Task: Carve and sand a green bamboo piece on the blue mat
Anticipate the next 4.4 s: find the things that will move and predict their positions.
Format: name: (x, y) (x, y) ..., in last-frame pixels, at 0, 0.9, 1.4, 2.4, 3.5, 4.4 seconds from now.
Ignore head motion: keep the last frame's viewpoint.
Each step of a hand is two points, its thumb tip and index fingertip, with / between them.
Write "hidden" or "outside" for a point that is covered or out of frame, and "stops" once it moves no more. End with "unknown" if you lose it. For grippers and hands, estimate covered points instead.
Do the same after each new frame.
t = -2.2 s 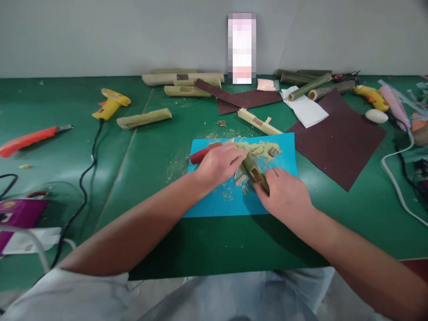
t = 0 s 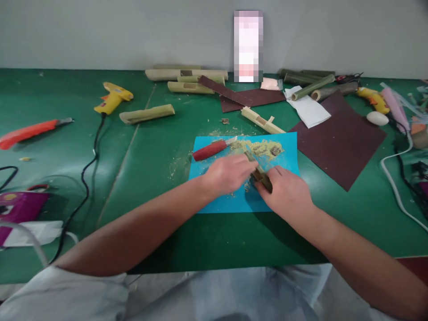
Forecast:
left hand: (254, 167)/(255, 167) (251, 165)/(254, 164) (250, 164)/(253, 163) (252, 168)/(255, 166) (245, 158)/(248, 157) (245, 156)/(251, 153)

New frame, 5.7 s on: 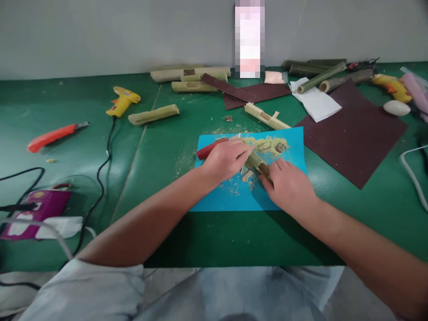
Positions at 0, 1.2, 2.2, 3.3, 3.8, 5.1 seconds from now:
small folded sandpaper piece: hidden hidden (246, 143) (240, 158) (239, 157) hidden
left hand: (249, 153)/(253, 154) (251, 157)/(256, 152) (243, 139)/(251, 141) (250, 157)/(255, 147) (248, 155)/(253, 150) (256, 158)/(258, 157)

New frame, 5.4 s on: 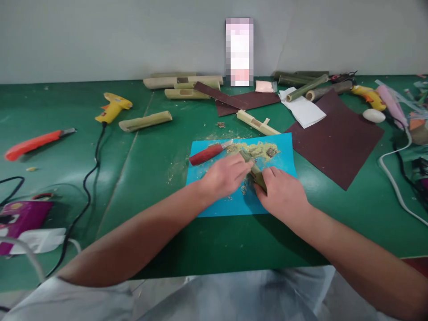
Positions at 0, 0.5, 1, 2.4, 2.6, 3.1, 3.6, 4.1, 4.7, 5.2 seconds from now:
left hand: (248, 164)/(251, 163) (249, 167)/(252, 167) (248, 166)/(250, 167) (248, 166)/(249, 168) (246, 166)/(248, 168) (246, 165)/(247, 167) (247, 168)/(248, 169) (247, 166)/(247, 169) (248, 166)/(246, 170) (245, 163)/(249, 161)

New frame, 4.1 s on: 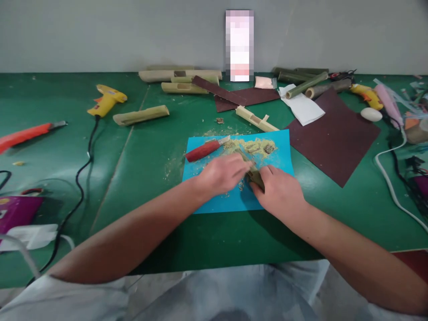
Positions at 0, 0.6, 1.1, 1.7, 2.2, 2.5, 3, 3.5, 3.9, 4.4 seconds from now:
small folded sandpaper piece: hidden hidden hidden hidden (217, 146) (225, 146) (232, 153) (234, 159) (235, 164) (231, 150)
left hand: (246, 163)/(246, 166) (247, 163)/(245, 167) (244, 160)/(248, 158) (246, 163)/(247, 165) (230, 144)/(232, 149) (235, 146)/(239, 148) (240, 155)/(244, 146) (236, 154)/(245, 150) (243, 164)/(247, 156) (239, 151)/(242, 145)

